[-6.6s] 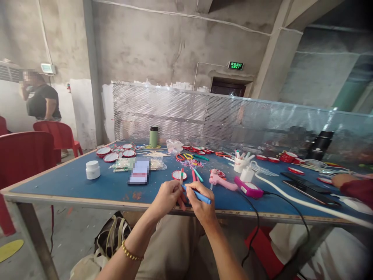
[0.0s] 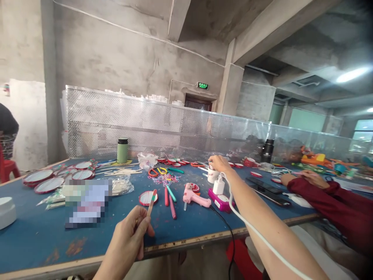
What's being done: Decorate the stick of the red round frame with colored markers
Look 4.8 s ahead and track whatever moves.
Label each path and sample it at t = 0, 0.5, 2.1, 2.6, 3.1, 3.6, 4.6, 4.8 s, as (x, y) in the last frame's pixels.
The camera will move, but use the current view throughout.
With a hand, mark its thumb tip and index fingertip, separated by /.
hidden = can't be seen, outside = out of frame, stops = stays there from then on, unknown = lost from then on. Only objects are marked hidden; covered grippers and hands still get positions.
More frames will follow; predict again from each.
wooden stick with colored stripes: (152, 205) (152, 206) (153, 206) (151, 205) (150, 204) (148, 203) (146, 194) (145, 194)
white marker with green end: hidden hidden hidden hidden (237, 153) (180, 232) (158, 211) (157, 210)
right hand: (208, 164)/(209, 161) (214, 153)/(216, 151) (214, 158)/(215, 155) unknown

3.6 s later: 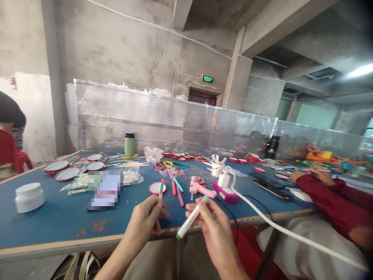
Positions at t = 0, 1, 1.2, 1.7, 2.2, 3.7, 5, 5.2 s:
wooden stick with colored stripes: (161, 192) (159, 184) (158, 184) (154, 184) (155, 182) (153, 184) (163, 187) (163, 187)
white marker with green end: (192, 218) (170, 200) (169, 198) (168, 197) (170, 195) (162, 202) (181, 205) (180, 206)
left hand: (166, 201)/(164, 211) (159, 193)/(163, 199) (158, 192)/(162, 200) (156, 194)/(160, 199) (158, 195)/(160, 196) (156, 192)/(156, 205) (168, 196)/(170, 204) (169, 197)/(169, 205)
right hand: (200, 203)/(197, 203) (178, 187)/(174, 195) (178, 185)/(173, 194) (177, 182)/(171, 190) (178, 180)/(172, 190) (166, 201)/(158, 199) (172, 197)/(169, 199) (172, 197)/(168, 199)

